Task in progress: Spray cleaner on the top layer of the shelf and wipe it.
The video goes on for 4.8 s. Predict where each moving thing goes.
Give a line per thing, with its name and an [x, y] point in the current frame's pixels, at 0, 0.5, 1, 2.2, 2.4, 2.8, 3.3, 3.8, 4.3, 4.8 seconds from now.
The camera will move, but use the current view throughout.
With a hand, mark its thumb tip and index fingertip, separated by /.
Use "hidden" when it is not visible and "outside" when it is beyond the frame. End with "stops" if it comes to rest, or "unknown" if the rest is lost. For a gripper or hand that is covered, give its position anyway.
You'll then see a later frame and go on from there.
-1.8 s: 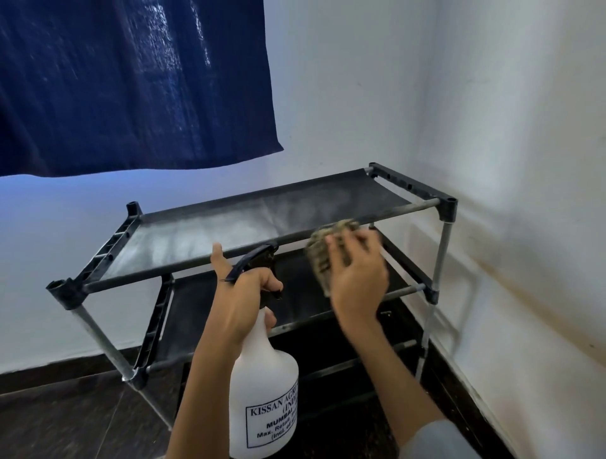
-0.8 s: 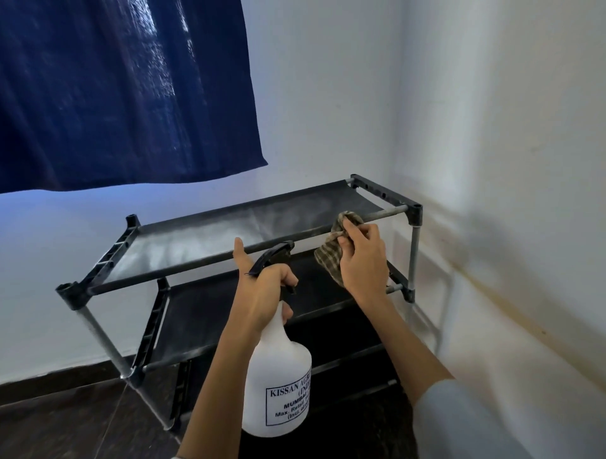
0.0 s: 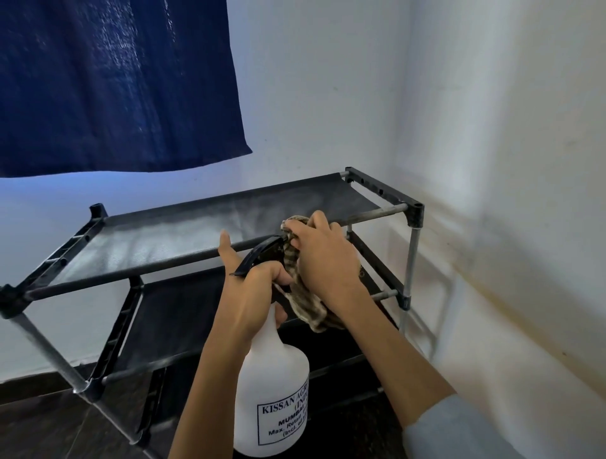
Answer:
white spray bottle with black trigger: [270, 377] [261, 378] [249, 387] [243, 388] [249, 390] [239, 386] [357, 371] [358, 368] [253, 364] [246, 381]
olive checked cloth: [297, 279] [298, 251] [325, 247] [296, 213] [288, 235] [375, 221] [467, 262] [445, 261] [364, 228] [295, 234]
left hand: [279, 281]/[234, 221] [269, 283]/[223, 223] [258, 287]/[210, 223] [261, 287]/[217, 221] [265, 292]/[223, 226] [255, 287]/[210, 224] [377, 271]/[378, 278] [372, 267]/[371, 269] [262, 276]/[228, 233] [258, 286]/[223, 232]
right hand: [304, 241]/[286, 215] [303, 260]/[294, 217] [330, 242]/[322, 211] [266, 236]/[267, 209] [281, 230]/[289, 214] [394, 190]/[385, 187] [531, 261]/[494, 248] [507, 237]/[472, 235] [365, 189]/[383, 192] [281, 228]/[290, 215]

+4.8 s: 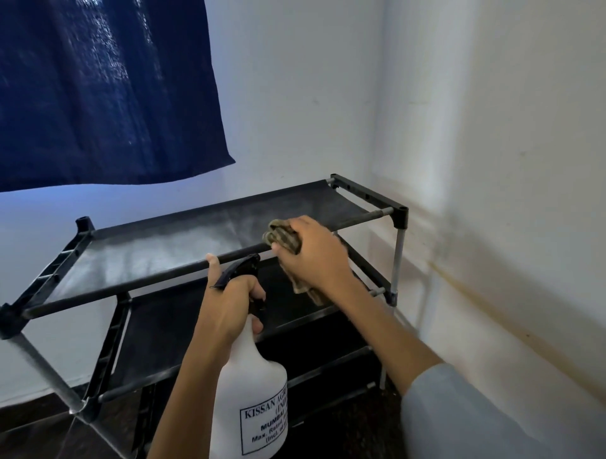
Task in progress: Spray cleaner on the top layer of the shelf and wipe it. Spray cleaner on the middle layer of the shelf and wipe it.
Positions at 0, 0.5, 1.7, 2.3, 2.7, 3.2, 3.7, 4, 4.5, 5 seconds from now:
white spray bottle with black trigger: [248, 388] [245, 386] [239, 388] [231, 396] [239, 393] [227, 402] [174, 413] [171, 429] outside outside
olive checked cloth: [286, 242] [358, 233] [374, 220] [233, 259] [347, 233] [353, 230] [199, 271] [206, 315] [229, 381] [180, 417]
left hand: [255, 294]/[216, 244] [254, 295]/[215, 246] [249, 300]/[221, 241] [235, 307]/[226, 266] [246, 303]/[227, 242] [236, 307]/[222, 244] [158, 322]/[164, 286] [164, 333]/[156, 281] [17, 437]/[23, 436] outside
right hand: [273, 238]/[281, 224] [352, 203]/[358, 214] [375, 222]/[376, 200] [243, 269]/[231, 245] [334, 226]/[335, 210] [353, 228]/[349, 207] [198, 289]/[182, 261] [223, 336]/[193, 306] [220, 384]/[211, 332] [169, 411]/[152, 375]

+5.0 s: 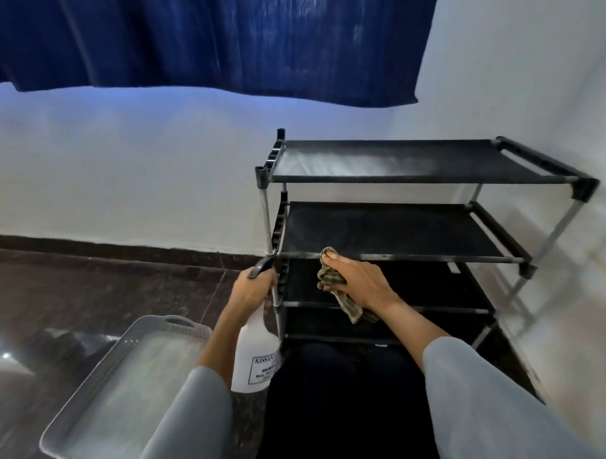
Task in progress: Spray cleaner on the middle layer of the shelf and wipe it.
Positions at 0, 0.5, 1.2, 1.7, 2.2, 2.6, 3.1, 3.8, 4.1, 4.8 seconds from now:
white spray bottle with black trigger: [256, 345] [291, 335] [357, 336] [410, 331] [447, 326] [424, 319] [287, 321] [274, 310] [276, 309] [277, 306]
olive checked cloth: [335, 283] [373, 280] [454, 294] [488, 298] [507, 300] [507, 300] [369, 273] [294, 253] [359, 263] [352, 265]
left hand: [272, 274]/[273, 285] [306, 279]/[306, 284] [378, 280]/[376, 281] [439, 282]/[441, 287] [488, 280]/[486, 284] [455, 266]/[455, 268] [298, 260]/[285, 246] [282, 234]/[279, 245] [283, 233]/[280, 244] [282, 235]/[278, 249]
right hand: [329, 276]/[322, 249] [367, 280]/[370, 252] [447, 293]/[453, 263] [481, 300]/[491, 269] [502, 299]/[513, 268] [500, 296]/[512, 269] [361, 270]/[362, 242] [301, 259]/[302, 249] [363, 268]/[360, 250] [347, 259]/[344, 246]

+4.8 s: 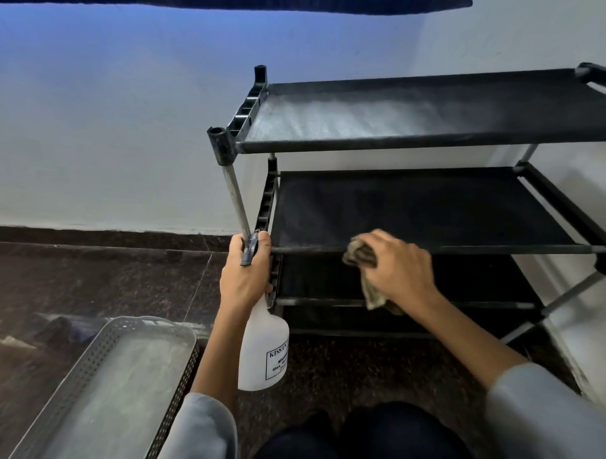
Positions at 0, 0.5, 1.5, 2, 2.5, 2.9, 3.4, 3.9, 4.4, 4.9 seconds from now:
white spray bottle with black trigger: [262, 333] [266, 336] [286, 337] [291, 338] [299, 353] [312, 358] [378, 341] [422, 327] [457, 353] [492, 349]
olive checked cloth: [365, 265] [286, 266] [366, 269] [361, 275] [487, 267] [437, 226] [507, 225] [487, 234] [592, 271] [597, 286]
left hand: [264, 230]/[260, 251] [266, 229]/[263, 248] [288, 237]/[265, 239] [295, 238]/[263, 236] [308, 248]/[255, 249] [345, 235]/[317, 250] [411, 244]/[370, 228] [460, 238]/[424, 226] [544, 252]/[509, 282] [559, 236]/[533, 274]
right hand: [357, 257]/[352, 238] [285, 260]/[280, 246] [367, 270]/[360, 236] [350, 261]/[358, 238] [477, 252]/[500, 236] [423, 248]/[434, 223] [497, 240]/[496, 228] [490, 255]/[484, 221] outside outside

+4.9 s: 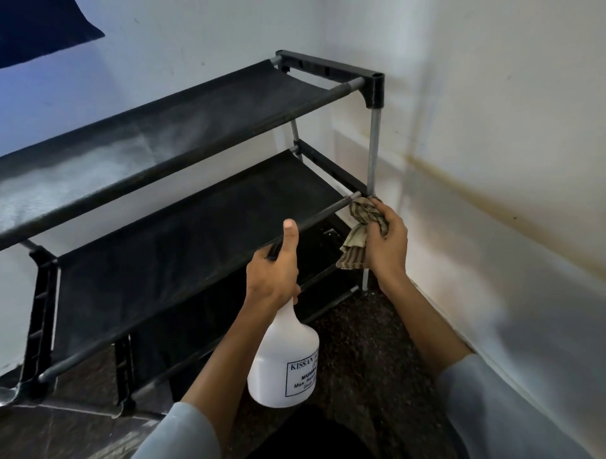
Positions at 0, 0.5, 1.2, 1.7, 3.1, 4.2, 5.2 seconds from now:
white spray bottle with black trigger: [284, 345] [270, 350] [254, 348] [253, 349] outside outside [140, 438]
olive checked cloth: [360, 230] [347, 226] [331, 194] [334, 230] [328, 220] [181, 348] [343, 224]
left hand: [289, 218]/[297, 254] [275, 223]/[286, 261] [218, 248]/[217, 257] [213, 246]/[214, 258] [33, 355]/[71, 379] outside/[12, 404] [98, 331]/[121, 336]
right hand: [373, 221]/[372, 199] [354, 216]/[354, 195] [330, 194]/[341, 187] [336, 192]/[339, 196] [320, 195]/[338, 203] [169, 338]/[159, 314] [339, 196]/[336, 195]

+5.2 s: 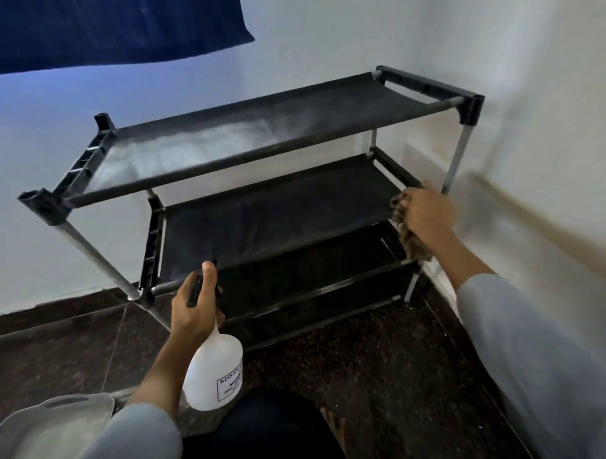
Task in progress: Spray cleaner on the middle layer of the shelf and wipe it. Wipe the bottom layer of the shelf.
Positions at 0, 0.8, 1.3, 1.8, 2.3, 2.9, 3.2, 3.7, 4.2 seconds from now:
white spray bottle with black trigger: [214, 354] [139, 429] [192, 457] [188, 428] [193, 418] [196, 409] [193, 407] [206, 406] [217, 399]
olive checked cloth: [406, 227] [325, 352] [276, 366] [201, 332] [218, 335] [202, 340] [268, 309] [295, 312] [293, 328]
left hand: [206, 260]/[208, 275] [157, 336]/[176, 368] [191, 359]/[204, 391] [181, 355]/[192, 335] [184, 347]/[192, 327] [179, 349]/[191, 327] [178, 346]/[186, 325] [181, 338]/[183, 320] [200, 332]/[228, 340]
right hand: [409, 201]/[405, 200] [334, 316]/[319, 326] [263, 340]/[269, 339] [207, 341]/[200, 325] [223, 330]/[212, 321] [200, 339]/[197, 335] [273, 304]/[265, 294] [300, 315]/[300, 298] [299, 326]/[297, 308]

